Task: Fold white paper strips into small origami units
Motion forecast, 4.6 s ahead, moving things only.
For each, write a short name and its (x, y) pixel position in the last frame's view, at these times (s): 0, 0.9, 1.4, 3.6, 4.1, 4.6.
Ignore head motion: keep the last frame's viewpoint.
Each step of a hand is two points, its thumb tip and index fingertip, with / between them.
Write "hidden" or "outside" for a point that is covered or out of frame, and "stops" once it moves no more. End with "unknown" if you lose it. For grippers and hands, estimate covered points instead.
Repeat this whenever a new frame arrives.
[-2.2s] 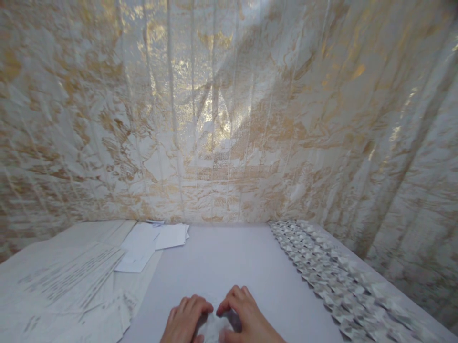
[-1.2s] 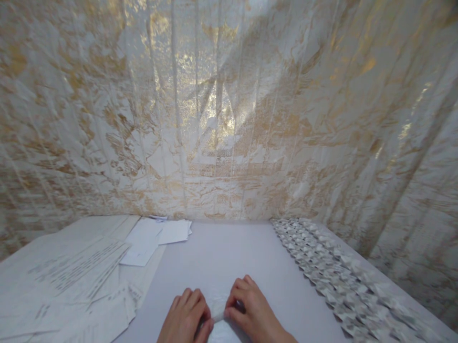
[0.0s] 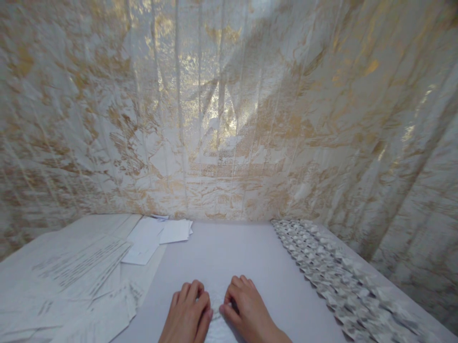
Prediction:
left hand: (207, 308)/(210, 312) (203, 312)/(208, 307) (204, 315)/(214, 307) (211, 306)/(211, 294) unknown
right hand: (224, 309)/(223, 308) (222, 311)/(222, 303) (238, 312)/(220, 304) (224, 306)/(217, 291) (226, 301)/(228, 310) (224, 300)/(228, 310)

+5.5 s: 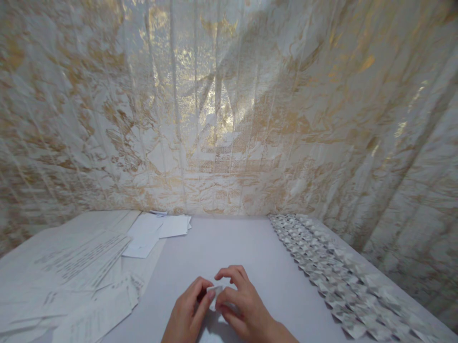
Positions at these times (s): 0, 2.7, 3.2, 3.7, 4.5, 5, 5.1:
right hand: (225, 307)/(216, 310) (223, 304)/(222, 302) (225, 293)/(224, 296) (221, 288)/(223, 295) (216, 288)/(220, 297) (218, 286)/(223, 292) (220, 285)/(224, 292)

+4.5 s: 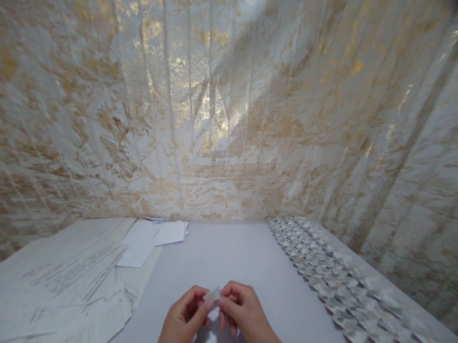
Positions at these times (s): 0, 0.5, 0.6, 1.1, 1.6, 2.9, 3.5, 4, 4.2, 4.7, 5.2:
small folded white paper: (213, 297) (212, 295) (212, 295) (213, 294) (215, 303) (212, 309) (214, 304) (215, 306) (215, 307) (214, 296) (214, 299)
right hand: (213, 297)/(217, 307) (215, 295)/(220, 301) (217, 294)/(221, 301) (216, 307)/(213, 297) (216, 301)/(216, 297) (224, 318)/(214, 312) (212, 306)/(218, 314) (212, 305)/(219, 300) (212, 303)/(218, 301) (220, 293)/(217, 296) (210, 309)/(217, 301)

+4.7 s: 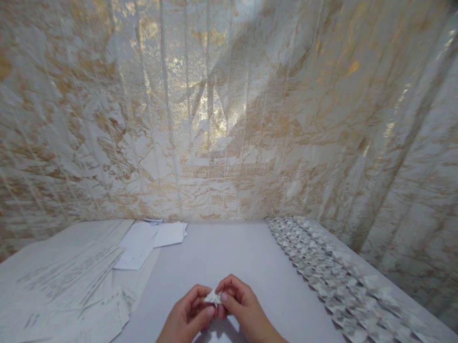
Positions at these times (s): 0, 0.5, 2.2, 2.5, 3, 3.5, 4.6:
small folded white paper: (213, 298) (213, 301) (215, 312) (218, 310) (214, 306) (213, 312) (211, 312)
right hand: (219, 295)/(216, 297) (209, 312)/(216, 303) (216, 302)/(219, 298) (218, 298)/(222, 300) (213, 306)/(217, 304) (214, 311)/(214, 299) (215, 318)/(213, 320)

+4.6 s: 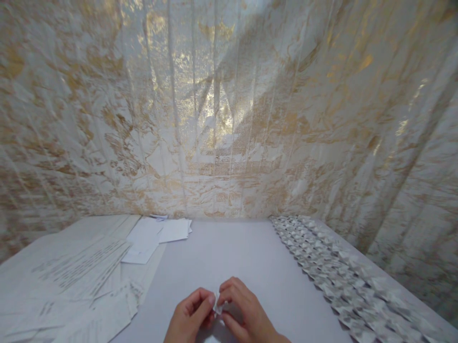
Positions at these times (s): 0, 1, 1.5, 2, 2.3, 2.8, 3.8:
small folded white paper: (217, 307) (220, 309) (218, 300) (219, 301) (217, 292) (219, 300) (220, 300)
left hand: (217, 294)/(214, 313) (224, 303)/(216, 320) (219, 302)/(219, 303) (217, 299)/(214, 309) (211, 288)/(209, 295) (220, 300)/(220, 312) (216, 301)/(219, 294)
right hand: (221, 313)/(219, 315) (219, 304)/(220, 290) (222, 296)/(224, 300) (222, 300)/(223, 305) (224, 289)/(226, 293) (214, 302)/(222, 309) (227, 298)/(223, 291)

